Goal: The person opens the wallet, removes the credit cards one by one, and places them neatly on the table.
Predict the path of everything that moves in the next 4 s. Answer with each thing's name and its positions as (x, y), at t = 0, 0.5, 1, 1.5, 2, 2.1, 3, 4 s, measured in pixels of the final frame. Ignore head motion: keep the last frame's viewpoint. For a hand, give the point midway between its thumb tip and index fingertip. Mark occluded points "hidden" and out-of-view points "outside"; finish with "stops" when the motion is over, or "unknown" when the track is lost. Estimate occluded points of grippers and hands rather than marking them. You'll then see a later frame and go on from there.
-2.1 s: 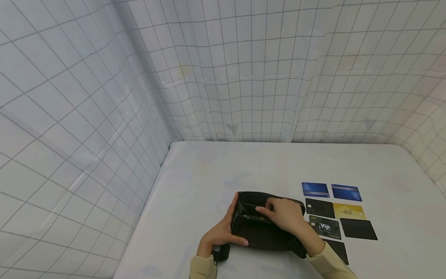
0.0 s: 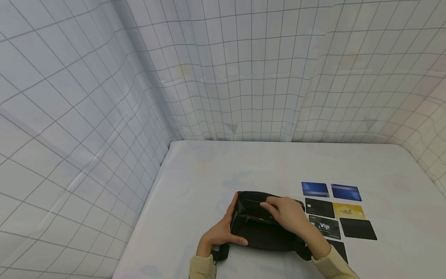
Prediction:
plain black card: (259, 210) (261, 208) (262, 207) (270, 205) (294, 200) (301, 199) (352, 218) (369, 250)
right hand: (256, 208) (260, 208) (266, 206) (277, 205) (304, 203) (312, 203) (360, 217) (367, 240)

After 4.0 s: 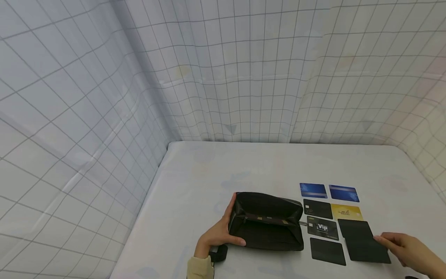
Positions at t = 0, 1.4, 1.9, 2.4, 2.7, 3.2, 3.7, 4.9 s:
right hand: (365, 241) (367, 249) (366, 249) (366, 248) (366, 249) (366, 249) (371, 240) (271, 208)

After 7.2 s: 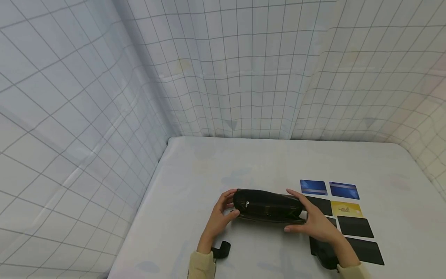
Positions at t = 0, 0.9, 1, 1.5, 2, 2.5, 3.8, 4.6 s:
right hand: (279, 208) (278, 204) (278, 204) (279, 210) (280, 207) (284, 198) (281, 201) (281, 202)

